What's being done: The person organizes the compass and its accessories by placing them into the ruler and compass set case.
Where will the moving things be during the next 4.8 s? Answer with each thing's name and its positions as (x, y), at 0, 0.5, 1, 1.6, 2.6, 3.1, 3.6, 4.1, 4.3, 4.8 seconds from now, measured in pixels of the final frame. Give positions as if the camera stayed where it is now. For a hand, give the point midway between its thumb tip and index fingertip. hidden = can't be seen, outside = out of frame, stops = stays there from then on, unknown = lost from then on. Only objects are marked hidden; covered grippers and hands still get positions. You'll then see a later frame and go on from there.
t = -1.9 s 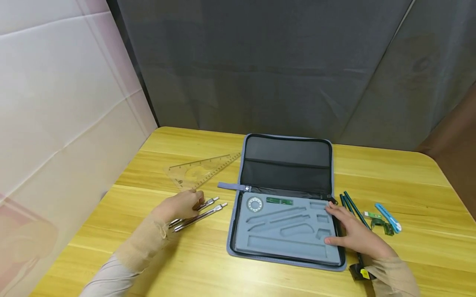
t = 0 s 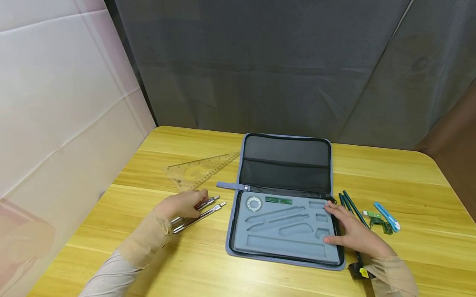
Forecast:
silver drawing compass: (197, 208) (202, 205) (224, 205) (257, 205) (275, 211) (281, 213) stops
left hand: (193, 207) (200, 202) (218, 203) (248, 206) (267, 211) (271, 212) stops

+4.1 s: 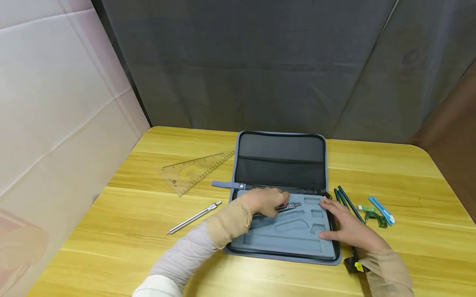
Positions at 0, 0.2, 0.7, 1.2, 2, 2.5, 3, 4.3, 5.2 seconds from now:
left hand: (269, 208) (269, 208) (269, 208) (269, 208) (270, 209) (270, 210) (266, 210) (213, 205) (194, 212)

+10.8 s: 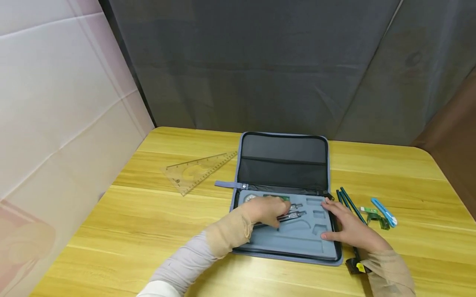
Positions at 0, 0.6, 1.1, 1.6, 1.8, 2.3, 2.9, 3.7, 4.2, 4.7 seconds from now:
left hand: (270, 218) (273, 216) (272, 216) (272, 215) (273, 214) (274, 214) (273, 218) (268, 215) (251, 200) unknown

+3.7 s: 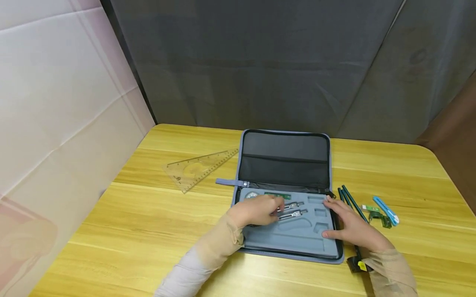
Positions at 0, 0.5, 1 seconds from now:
left hand: (269, 212) (252, 198) unknown

